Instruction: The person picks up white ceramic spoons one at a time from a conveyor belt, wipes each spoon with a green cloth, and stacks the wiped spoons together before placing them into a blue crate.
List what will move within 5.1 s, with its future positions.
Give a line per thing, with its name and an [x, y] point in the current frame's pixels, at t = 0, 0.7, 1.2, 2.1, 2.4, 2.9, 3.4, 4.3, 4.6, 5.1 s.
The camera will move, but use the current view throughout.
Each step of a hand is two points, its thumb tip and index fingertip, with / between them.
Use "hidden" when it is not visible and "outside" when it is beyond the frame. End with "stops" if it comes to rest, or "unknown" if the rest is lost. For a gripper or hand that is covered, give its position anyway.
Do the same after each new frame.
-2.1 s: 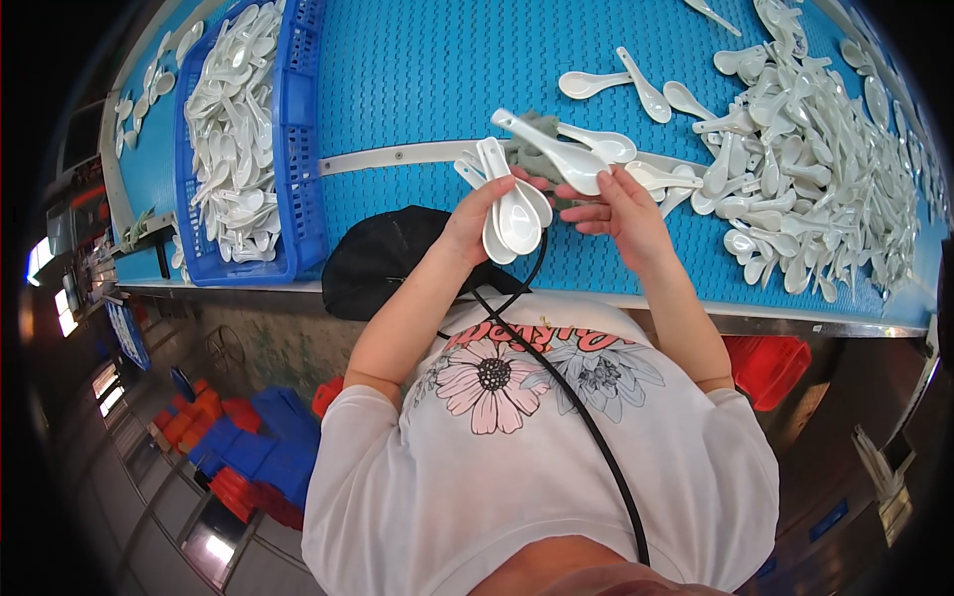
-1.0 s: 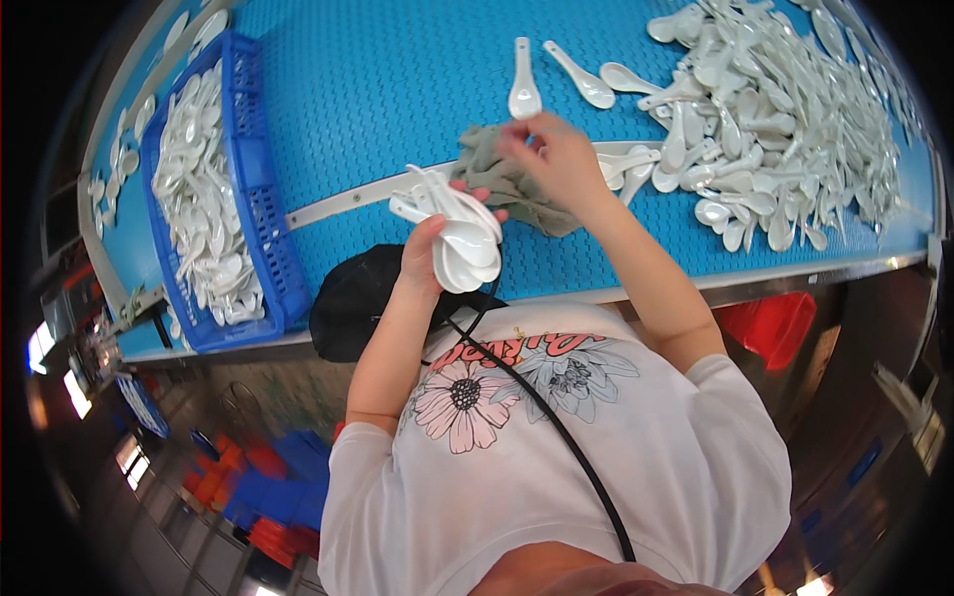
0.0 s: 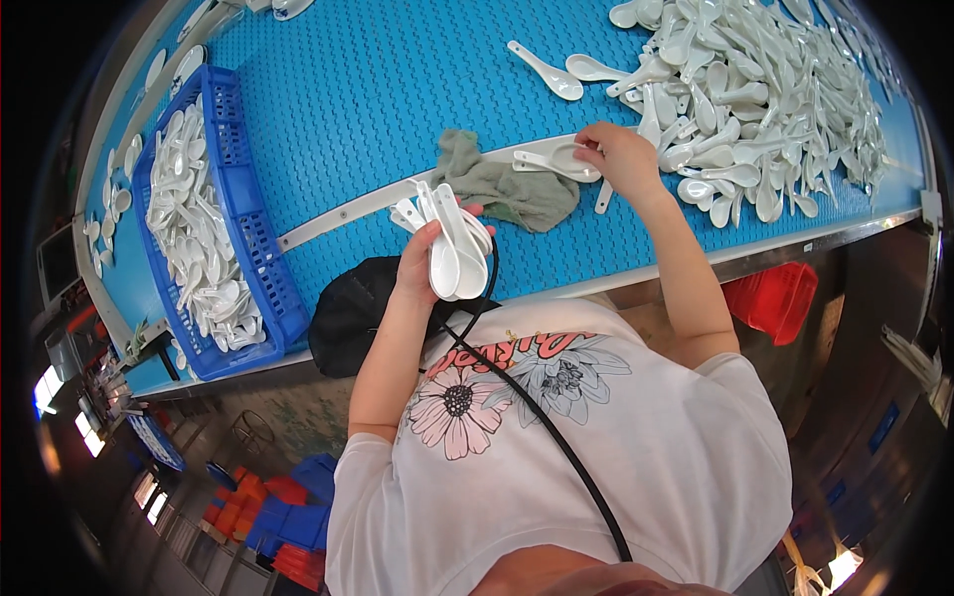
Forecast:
large stack of white spoons: [450, 243] [458, 249] [456, 261] [453, 256] [464, 251] [459, 252] [464, 246] [461, 241] [448, 234] [451, 234]
white ceramic spoon: [596, 69] [596, 69] [596, 69] [596, 69] [596, 69] [596, 69] [596, 69] [575, 86] [582, 103] [616, 16]
white ceramic spoon: [574, 156] [562, 157] [479, 211] hidden hidden hidden hidden hidden hidden hidden
white ceramic spoon: [556, 165] [556, 165] [556, 165] [472, 224] hidden hidden hidden hidden hidden hidden
white ceramic spoon: [605, 192] [605, 192] [605, 192] [605, 192] [605, 192] [605, 192] [611, 176] [568, 63] [573, 80] hidden
white ceramic spoon: [648, 119] [648, 119] [648, 119] [648, 119] [647, 126] [500, 188] [482, 209] hidden hidden hidden
left hand: [431, 220]/[460, 198] [443, 237]/[468, 204] [437, 244]/[472, 193] [431, 258]/[465, 198] [446, 247]/[478, 195] [438, 252]/[477, 199] [442, 250]/[484, 219] [439, 250]/[473, 222] [427, 245]/[459, 207] [431, 243]/[458, 205]
right hand: [580, 156]/[579, 138] [572, 159]/[575, 142] [524, 229]/[526, 212] [525, 211]/[527, 188] [633, 140]/[648, 115] [527, 197]/[513, 171] [610, 171]/[617, 146] [574, 86]/[568, 69] [588, 106]/[580, 86] [627, 26]/[614, 1]

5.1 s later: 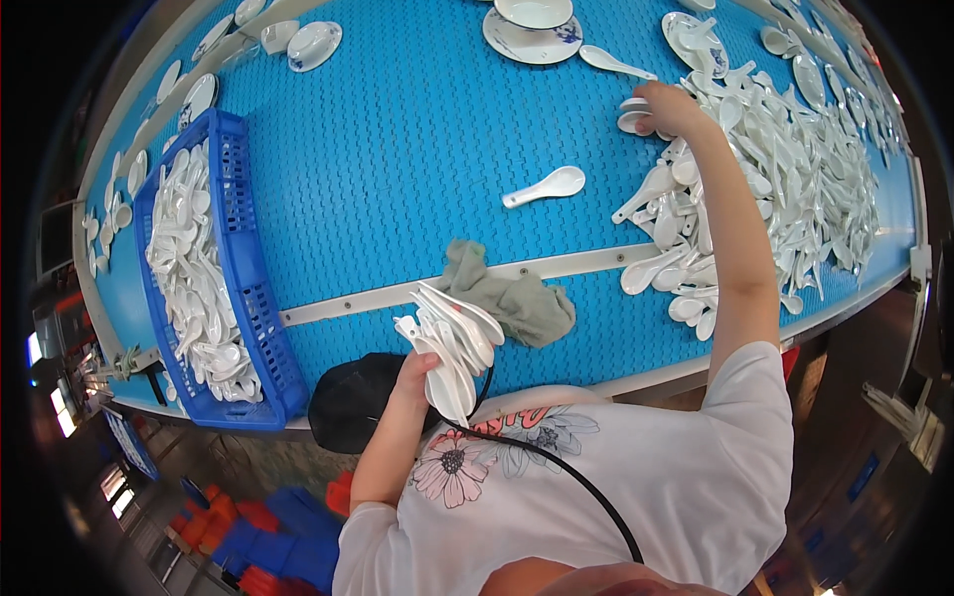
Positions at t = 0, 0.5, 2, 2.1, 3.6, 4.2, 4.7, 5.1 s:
green cloth: [511, 298] [511, 298] [511, 298] [511, 298] [531, 266] [539, 216] [651, 265] [570, 284]
large stack of white spoons: [452, 346] [450, 341] [401, 340] [389, 347] hidden hidden hidden hidden
white ceramic spoon: [547, 186] [547, 186] [547, 186] [547, 186] [547, 186] [547, 242] [547, 284] [481, 254]
white ceramic spoon: [635, 116] [591, 179] [390, 326] hidden hidden hidden hidden hidden
white ceramic spoon: hidden hidden hidden hidden [649, 268] [649, 268] [634, 277] [517, 274]
left hand: [434, 358]/[459, 313] [432, 352]/[462, 322] [376, 338]/[415, 288] [352, 353]/[394, 292] [240, 329]/[211, 330] [437, 313]/[420, 278] [542, 290]/[555, 253] [485, 271]/[473, 259]
right hand: [644, 126]/[634, 96] [594, 196]/[589, 162] [408, 353]/[408, 246] [428, 326]/[423, 236] [583, 240]/[572, 242] [510, 225]/[512, 206] [642, 274]/[668, 257] [533, 301]/[557, 277]

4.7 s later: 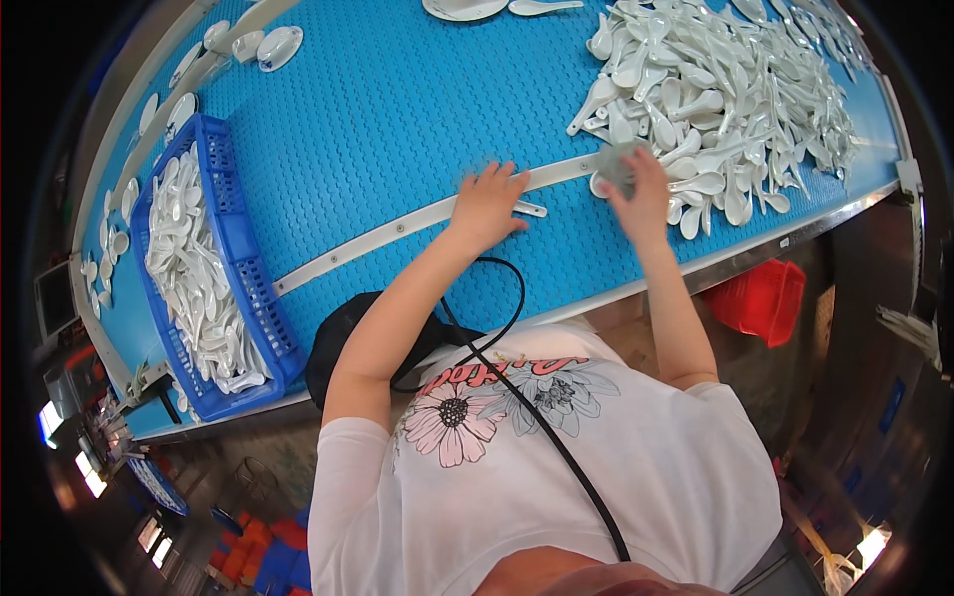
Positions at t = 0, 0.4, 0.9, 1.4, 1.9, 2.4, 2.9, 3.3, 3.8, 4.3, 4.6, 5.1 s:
green cloth: [617, 167] [542, 199] [599, 114] [563, 154] [519, 99] [454, 220] [572, 202] [661, 187] [560, 220] [468, 240] [481, 249] [602, 259]
white ceramic spoon: [522, 207] [455, 192] [433, 199] [416, 206] [395, 209] [388, 200] [400, 208] hidden hidden hidden hidden hidden
white ceramic spoon: [604, 183] [490, 198] [441, 226] [431, 230] [411, 240] [414, 243] [416, 245] [473, 241] [401, 238] [405, 235] [410, 235] [400, 237]
white ceramic spoon: hidden hidden [581, 100] [475, 227] [475, 227] [475, 227] [475, 227] [461, 233] [443, 239] [439, 233] [436, 230] [433, 245]
white ceramic spoon: hidden hidden hidden [522, 92] [479, 224] [479, 224] [479, 224] [482, 214] [445, 218] [429, 215] [441, 216] [433, 218]
left hand: [519, 215]/[523, 175] [462, 206]/[449, 199] [447, 216]/[422, 198] [429, 218]/[422, 205] [413, 204]/[419, 214] [411, 205]/[413, 213] [421, 204]/[417, 217] [509, 218]/[462, 177] [416, 206]/[411, 207] [408, 206]/[407, 206] [407, 206]/[405, 206] [394, 206]/[398, 203]
right hand: [612, 178]/[632, 157] [510, 222]/[527, 193] [598, 130]/[600, 106] [552, 150]/[568, 127] [503, 107]/[507, 77] [436, 252]/[413, 218] [566, 205]/[570, 170] [647, 207]/[674, 177] [542, 209]/[555, 196] [457, 271]/[435, 246] [473, 268]/[450, 254] [597, 244]/[600, 208]

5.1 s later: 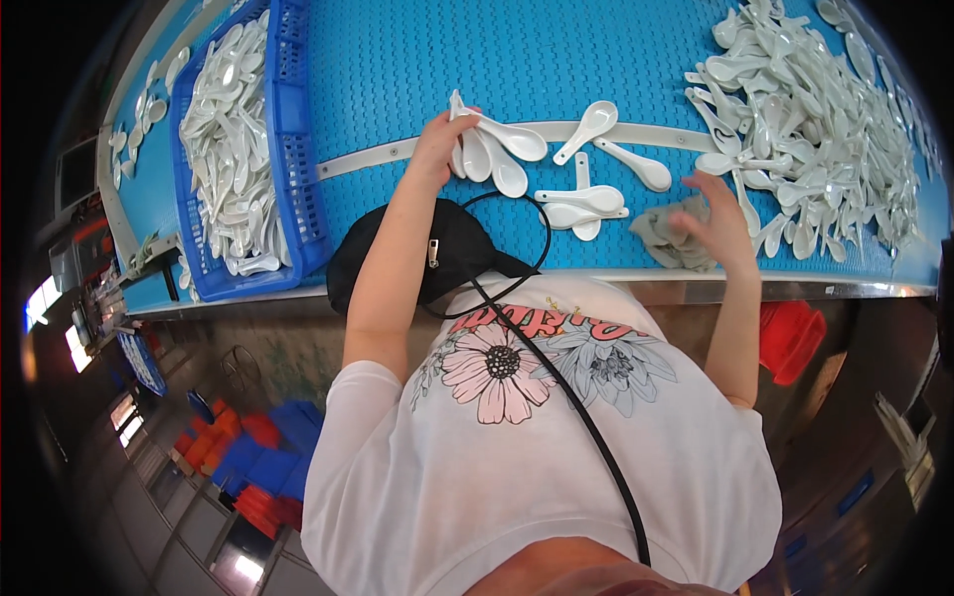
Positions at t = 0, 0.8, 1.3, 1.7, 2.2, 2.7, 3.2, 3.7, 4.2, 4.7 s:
green cloth: [674, 235] [680, 233] [680, 233] [664, 230] [693, 177] [652, 191] [678, 213] [616, 148] [640, 171] [684, 223]
white ceramic spoon: [471, 149] [501, 144] [268, 123] hidden hidden hidden hidden hidden hidden hidden
white ceramic spoon: [504, 167] [529, 164] [296, 144] hidden hidden hidden hidden hidden hidden hidden
white ceramic spoon: [514, 139] [363, 116] [286, 117] hidden hidden hidden hidden hidden hidden hidden
white ceramic spoon: [587, 128] [587, 128] [587, 128] [587, 128] [587, 128] [587, 128] [587, 128] [564, 123] [584, 143] [584, 143]
white ceramic spoon: [637, 165] [605, 139] hidden hidden hidden hidden hidden hidden hidden hidden
pair of white spoons: [581, 206] [581, 206] [581, 206] [581, 206] [597, 201] [539, 150] [510, 140] [506, 134] [477, 137] [494, 138]
left hand: [474, 115]/[478, 114] [521, 114]/[523, 122] [236, 111]/[261, 101] [268, 101]/[248, 100] [566, 222]/[595, 186] [551, 156]/[551, 144] [525, 128]/[529, 131] [465, 98]/[518, 115] [494, 135]/[490, 131] [518, 143]/[503, 129]
right hand: [673, 220]/[686, 187] [635, 152]/[626, 140] [700, 191]/[702, 177] [668, 220]/[675, 209] [711, 182]/[724, 155] [662, 197]/[670, 167] [699, 218]/[697, 186] [603, 159]/[588, 131] [640, 184]/[645, 158] [656, 220]/[666, 200]

